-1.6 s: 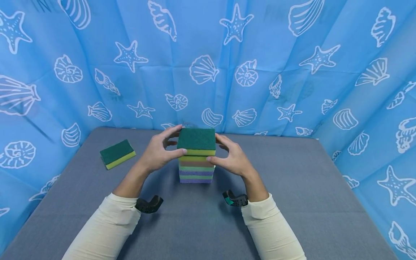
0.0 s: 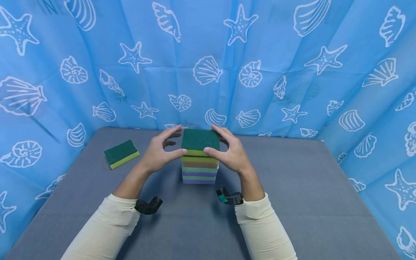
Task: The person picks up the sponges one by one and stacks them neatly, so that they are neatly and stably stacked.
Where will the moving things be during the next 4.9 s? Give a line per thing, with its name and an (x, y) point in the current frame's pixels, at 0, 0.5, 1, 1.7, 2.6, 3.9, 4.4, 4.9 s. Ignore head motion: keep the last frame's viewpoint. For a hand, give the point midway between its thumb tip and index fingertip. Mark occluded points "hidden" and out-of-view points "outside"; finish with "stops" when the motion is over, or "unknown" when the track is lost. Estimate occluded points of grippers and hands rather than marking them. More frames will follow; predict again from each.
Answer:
green and yellow sponge: (122, 155) (122, 155) (122, 155) (122, 155) (123, 154) (132, 142) (138, 135) (147, 132)
left hand: (188, 138) (155, 131) (135, 131) (111, 140) (114, 157) (123, 143) (130, 137) (138, 133)

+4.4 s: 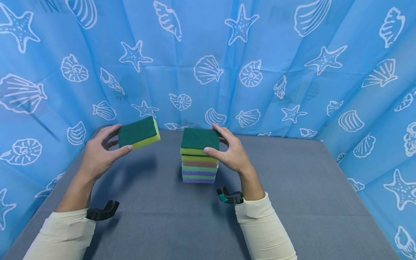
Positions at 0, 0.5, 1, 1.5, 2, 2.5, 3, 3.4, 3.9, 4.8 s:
green and yellow sponge: (139, 134) (148, 130) (162, 128) (179, 127) (189, 130) (197, 131) stops
left hand: (131, 135) (139, 131) (153, 128) (170, 126) (181, 127) (188, 127) (192, 128) (192, 129) (193, 130) (189, 126)
right hand: (214, 137) (213, 136) (213, 136) (215, 137) (214, 137) (214, 137) (213, 136) (214, 135) (215, 137) (225, 129)

